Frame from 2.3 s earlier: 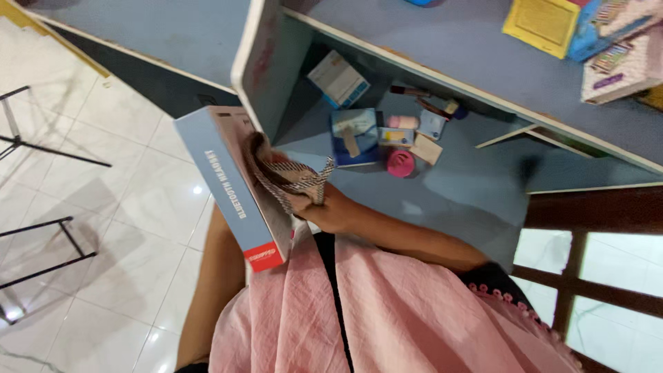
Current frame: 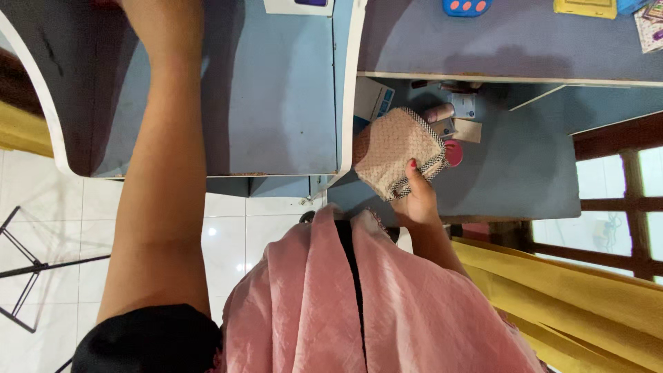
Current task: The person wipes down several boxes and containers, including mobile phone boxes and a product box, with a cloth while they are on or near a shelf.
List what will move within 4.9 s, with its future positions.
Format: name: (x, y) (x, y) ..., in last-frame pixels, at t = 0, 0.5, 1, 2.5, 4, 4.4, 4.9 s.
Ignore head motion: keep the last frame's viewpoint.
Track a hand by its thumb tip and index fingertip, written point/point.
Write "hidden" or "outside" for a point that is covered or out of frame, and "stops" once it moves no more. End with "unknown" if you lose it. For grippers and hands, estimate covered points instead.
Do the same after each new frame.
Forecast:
beige cloth with checkered trim: (397, 152) (398, 159) (392, 158) (483, 145) (428, 160) (455, 173) (418, 173)
blue Silviang product box: hidden hidden hidden (400, 123) (387, 157) (385, 161) (371, 175)
right hand: (415, 164)/(394, 150) (412, 169)/(398, 150) (408, 164)/(395, 151) (495, 144)/(481, 146) (438, 163)/(425, 161) (460, 177)/(449, 170) (416, 194)/(418, 174)

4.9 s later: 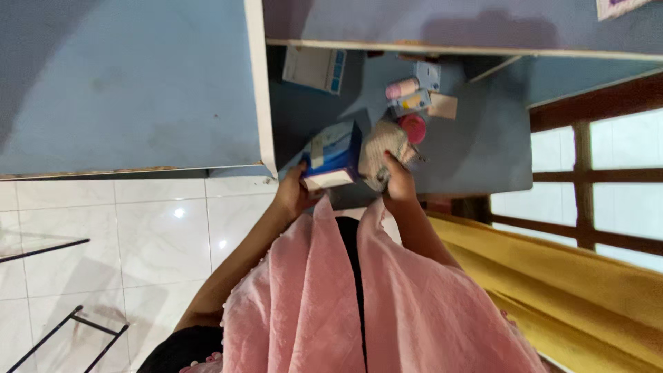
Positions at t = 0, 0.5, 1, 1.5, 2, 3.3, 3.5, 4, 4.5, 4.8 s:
beige cloth with checkered trim: (384, 152) (397, 149) (434, 126) (459, 128) (437, 121) outside outside outside outside (215, 365)
blue Silviang product box: (331, 155) (331, 149) (385, 164) (415, 159) (400, 158) outside outside outside outside outside
left hand: (304, 163)/(318, 166) (321, 171)/(322, 158) (358, 185)/(364, 156) (399, 152)/(394, 142) (399, 162)/(368, 151) outside outside outside outside outside
right hand: (382, 175)/(384, 154) (393, 163)/(393, 155) (428, 150)/(423, 148) (458, 149)/(438, 142) (442, 138)/(415, 137) outside outside outside outside outside

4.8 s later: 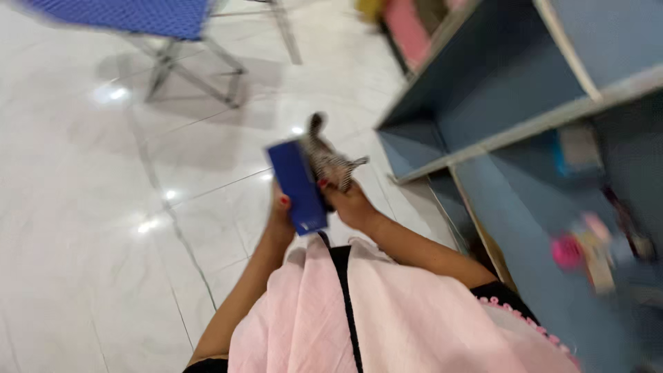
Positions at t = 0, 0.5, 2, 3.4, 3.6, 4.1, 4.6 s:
beige cloth with checkered trim: (329, 157) (497, 223) (579, 215) (580, 225) (598, 236) (602, 229) (629, 246)
blue Silviang product box: (298, 186) (482, 182) (520, 158) (513, 168) (518, 172) (535, 202) (584, 200)
left hand: (275, 198)/(283, 166) (525, 229)/(499, 142) (556, 127)/(567, 159) (566, 180)/(538, 152) (583, 187)/(536, 145) (597, 185)/(600, 159) (640, 204)/(616, 156)
right hand: (319, 188)/(316, 191) (487, 227)/(470, 226) (553, 216)/(560, 207) (571, 256)/(573, 224) (594, 266)/(597, 226) (595, 249)/(571, 231) (611, 246)/(594, 230)

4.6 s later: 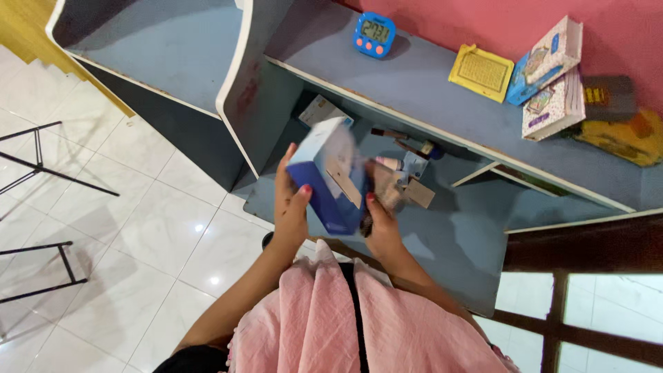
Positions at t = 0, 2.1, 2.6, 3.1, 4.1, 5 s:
beige cloth with checkered trim: (383, 189) (312, 181) (361, 197) (417, 212) (407, 194) (287, 169)
blue Silviang product box: (329, 176) outside outside stops
white and light-blue Anker box: (323, 111) (323, 111) (323, 111) (322, 115) (320, 125) (268, 139)
left hand: (302, 186)/(289, 147) outside (310, 188)/(326, 187) (330, 134)/(333, 118) (337, 149)/(310, 118) (254, 153)/(286, 150)
right hand: (369, 199)/(359, 191) (313, 176)/(314, 177) (361, 197)/(358, 194) (422, 205)/(417, 203) (413, 189)/(406, 192) (283, 190)/(278, 163)

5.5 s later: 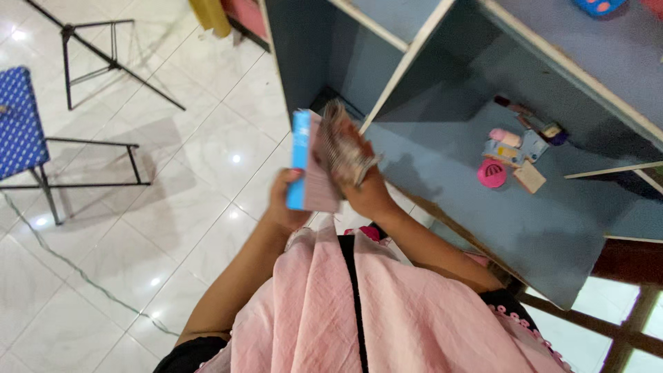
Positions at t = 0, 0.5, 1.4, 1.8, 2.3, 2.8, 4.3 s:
beige cloth with checkered trim: (345, 145) (289, 169) (421, 145) (407, 153) (424, 117) (401, 147) (428, 333)
white and light-blue Anker box: (312, 163) (275, 202) (375, 125) (378, 109) (384, 113) (373, 171) (400, 315)
left hand: (295, 171)/(323, 159) (263, 208)/(288, 199) (379, 138)/(336, 90) (398, 136)/(374, 91) (380, 130)/(399, 117) (359, 169)/(380, 154) (405, 348)/(420, 298)
right hand: (328, 180)/(331, 145) (279, 208)/(272, 171) (399, 157)/(387, 145) (404, 163)/(392, 153) (422, 149)/(411, 119) (395, 192)/(384, 156) (438, 360)/(428, 346)

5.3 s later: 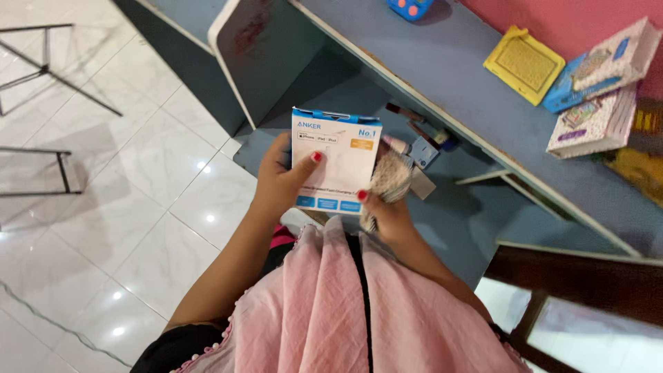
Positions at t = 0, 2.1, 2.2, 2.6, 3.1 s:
beige cloth with checkered trim: (390, 178) (252, 66) (253, 68) (294, 107) (361, 153)
white and light-blue Anker box: (335, 162) outside outside outside hidden
left hand: (313, 154)/(309, 137) outside outside outside (299, 120)/(340, 112)
right hand: (361, 193)/(363, 168) (248, 78)/(262, 60) (250, 78)/(267, 61) (295, 116)/(302, 107) (365, 158)/(360, 151)

